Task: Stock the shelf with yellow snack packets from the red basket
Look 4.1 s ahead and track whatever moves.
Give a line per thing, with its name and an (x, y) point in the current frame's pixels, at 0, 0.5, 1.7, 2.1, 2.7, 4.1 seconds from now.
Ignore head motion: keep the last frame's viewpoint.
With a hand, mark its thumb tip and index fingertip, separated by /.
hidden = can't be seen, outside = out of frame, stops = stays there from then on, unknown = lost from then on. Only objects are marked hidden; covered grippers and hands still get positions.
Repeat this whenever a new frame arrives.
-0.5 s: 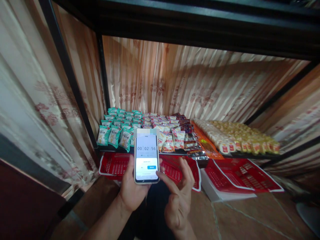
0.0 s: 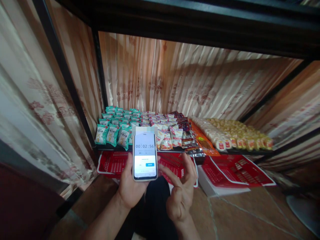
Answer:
smartphone: (145, 153) (146, 154) (148, 161) (150, 168) (150, 169) (148, 166)
left hand: (132, 153)/(147, 147) (133, 154)/(147, 147) (134, 158)/(153, 158) (135, 163)/(157, 164) (136, 165)/(156, 166) (133, 162)/(153, 162)
right hand: (176, 188)/(161, 168) (162, 185)/(151, 167) (187, 184)/(175, 159) unknown

